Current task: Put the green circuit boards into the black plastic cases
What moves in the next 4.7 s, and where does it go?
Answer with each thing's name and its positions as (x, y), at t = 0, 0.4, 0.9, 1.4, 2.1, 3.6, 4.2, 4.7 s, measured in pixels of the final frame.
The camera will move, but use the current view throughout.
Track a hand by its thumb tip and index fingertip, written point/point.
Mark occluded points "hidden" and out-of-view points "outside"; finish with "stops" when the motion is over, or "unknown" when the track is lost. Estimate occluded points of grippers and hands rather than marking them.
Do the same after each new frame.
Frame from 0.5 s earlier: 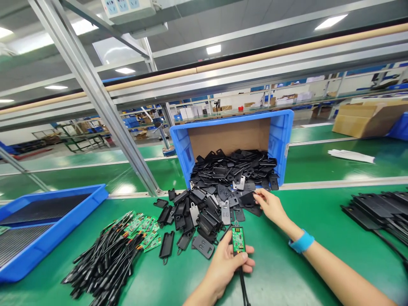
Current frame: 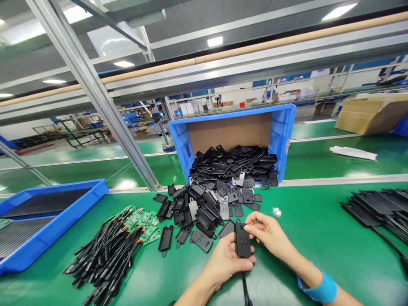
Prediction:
black case base with circuit board and cables: (241, 243) (241, 243) (264, 210) (281, 211) (306, 213) stops
black plastic case cover: (243, 240) (241, 241) (264, 208) (281, 210) (306, 212) stops
green circuit board with black cables: hidden hidden hidden hidden hidden (240, 220) (234, 228) (233, 231)
black plastic case base: (228, 229) (228, 229) (228, 229) (228, 229) (228, 229) (235, 233) (232, 231) (231, 233)
left hand: (258, 271)/(251, 238) (257, 259)/(250, 235) (257, 273)/(240, 223) (187, 234)/(195, 223) (138, 242)/(132, 247) (236, 225)/(242, 225) (239, 233)/(233, 217) (234, 225)/(233, 222)
right hand: (243, 226)/(246, 226) (243, 224)/(244, 235) (267, 217)/(265, 204) (279, 212)/(278, 202) (259, 227)/(253, 221) (252, 231)/(245, 223) (249, 240)/(238, 229) (243, 240)/(244, 238)

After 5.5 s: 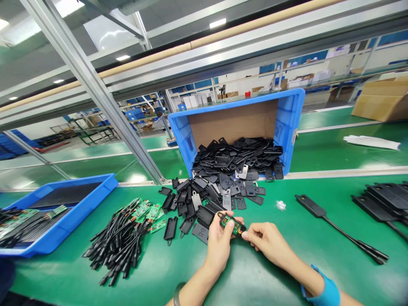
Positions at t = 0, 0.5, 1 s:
green circuit board with black cables: (232, 224) (240, 231) (244, 233)
black plastic case base: (231, 226) (240, 232) (242, 233)
left hand: (234, 220)/(232, 215) (248, 226)/(248, 228) (249, 236)/(253, 239)
right hand: (241, 232)/(251, 247) (249, 225)/(246, 228) (249, 228)/(246, 231)

